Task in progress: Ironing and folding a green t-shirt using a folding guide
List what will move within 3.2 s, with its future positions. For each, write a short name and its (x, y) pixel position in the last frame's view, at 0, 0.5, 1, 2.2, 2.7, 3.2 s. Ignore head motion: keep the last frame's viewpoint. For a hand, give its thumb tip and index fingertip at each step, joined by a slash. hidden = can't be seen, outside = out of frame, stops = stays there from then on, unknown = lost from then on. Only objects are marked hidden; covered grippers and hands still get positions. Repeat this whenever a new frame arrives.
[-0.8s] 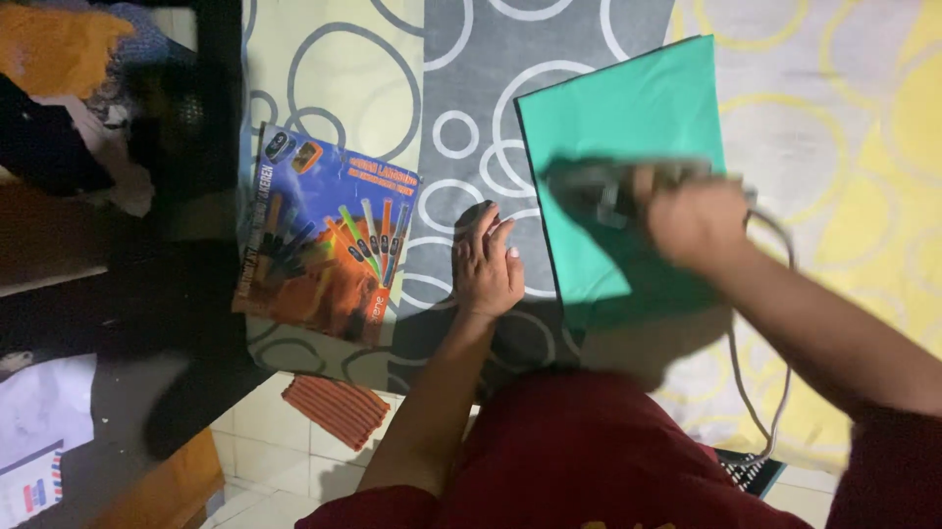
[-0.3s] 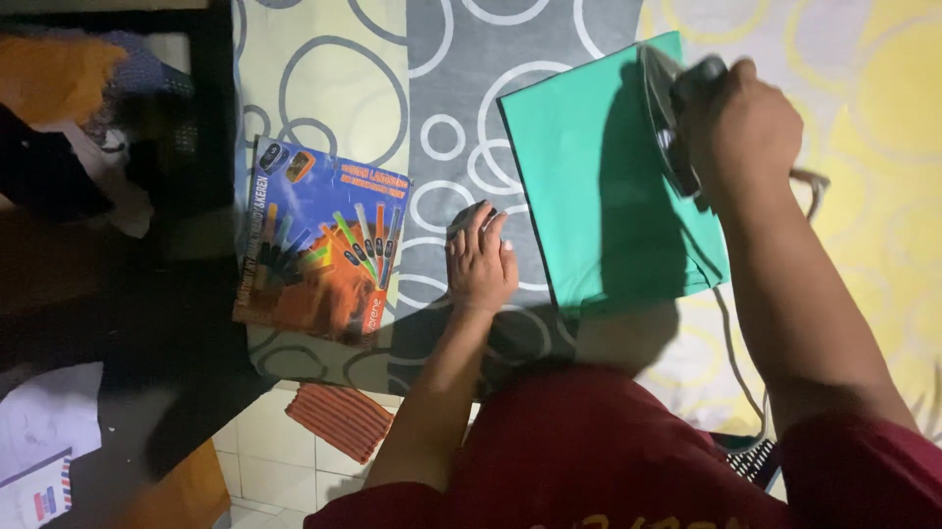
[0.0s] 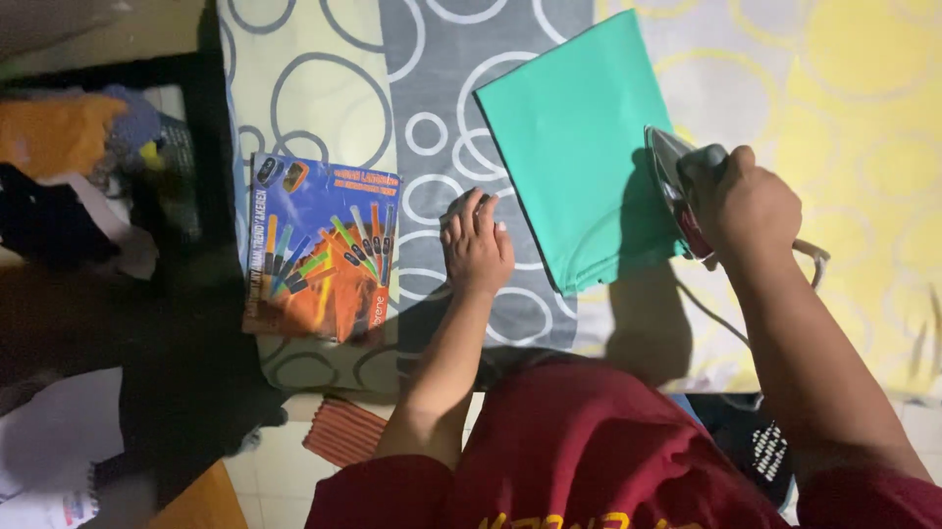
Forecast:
clothes iron: (689, 191) (877, 183) outside outside outside hidden
folded mint green t-shirt: (580, 154) (580, 154) (580, 154) (629, 424) (585, 503) outside
left hand: (501, 227)/(493, 196) (497, 231)/(494, 205) (507, 243)/(472, 213) (578, 417)/(599, 382) (567, 467)/(577, 453) outside
right hand: (701, 164)/(736, 181) (918, 195)/outside (884, 206)/outside (621, 469)/(618, 454) outside/(562, 520) outside

